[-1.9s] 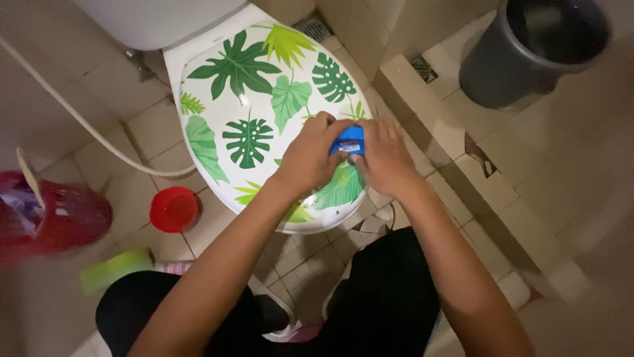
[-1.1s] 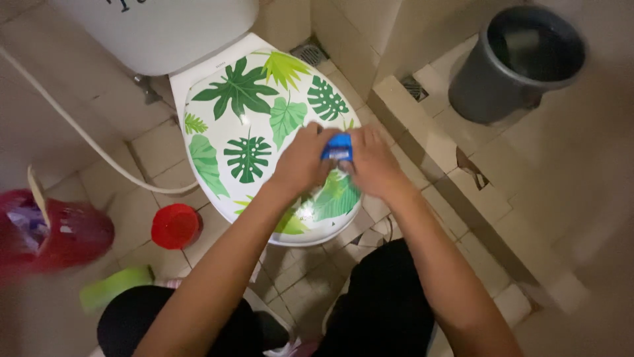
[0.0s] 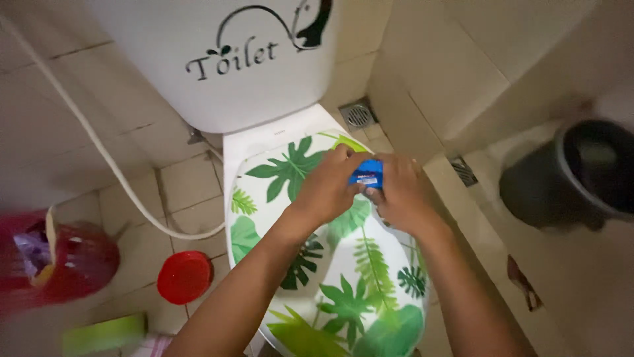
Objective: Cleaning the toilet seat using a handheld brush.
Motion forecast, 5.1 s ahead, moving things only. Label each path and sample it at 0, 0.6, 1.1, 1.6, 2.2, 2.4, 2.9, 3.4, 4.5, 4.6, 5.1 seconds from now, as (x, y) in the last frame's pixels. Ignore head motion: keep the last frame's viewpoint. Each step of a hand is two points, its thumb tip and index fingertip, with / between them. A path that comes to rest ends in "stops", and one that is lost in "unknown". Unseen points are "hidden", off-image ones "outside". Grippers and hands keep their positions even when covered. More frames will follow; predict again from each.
blue scrub brush: (369, 175) (296, 148) (273, 201) (277, 199) (279, 204) (280, 207) (339, 176) (360, 220) (327, 276) (321, 284) (292, 311)
left hand: (362, 188)/(373, 156) (296, 162)/(295, 131) (271, 216)/(269, 183) (276, 214)/(275, 181) (276, 218)/(274, 186) (279, 224)/(280, 190) (334, 193)/(335, 162) (358, 237)/(366, 202) (321, 302)/(324, 264) (314, 310)/(316, 269) (270, 319)/(271, 269)
right hand: (368, 192)/(375, 158) (308, 164)/(303, 133) (286, 216)/(282, 182) (286, 213)/(283, 182) (290, 219)/(291, 188) (293, 220)/(293, 188) (345, 192)/(350, 163) (362, 233)/(371, 201) (337, 285)/(342, 251) (329, 292)/(334, 256) (293, 322)/(302, 287)

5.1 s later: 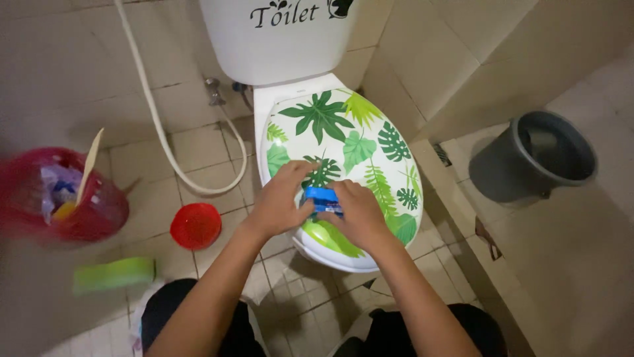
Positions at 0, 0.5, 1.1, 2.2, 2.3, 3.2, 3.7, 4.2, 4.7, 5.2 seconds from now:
blue scrub brush: (324, 200) (300, 188) (288, 193) (367, 180) (362, 195) (384, 200) (366, 216) (393, 212) (394, 206) (343, 211)
left hand: (309, 200)/(315, 158) (269, 157)/(271, 137) (271, 166)/(274, 148) (347, 199)/(351, 172) (353, 198)/(358, 170) (360, 201)/(365, 172) (351, 196)/(358, 172) (341, 195)/(346, 174) (328, 198)/(332, 177) (313, 195)/(316, 173)
right hand: (321, 216)/(330, 188) (299, 199)/(307, 170) (287, 209)/(295, 179) (361, 196)/(377, 164) (361, 207)/(375, 173) (382, 218)/(387, 182) (372, 230)/(376, 194) (393, 228)/(404, 190) (389, 228)/(396, 188) (344, 231)/(343, 192)

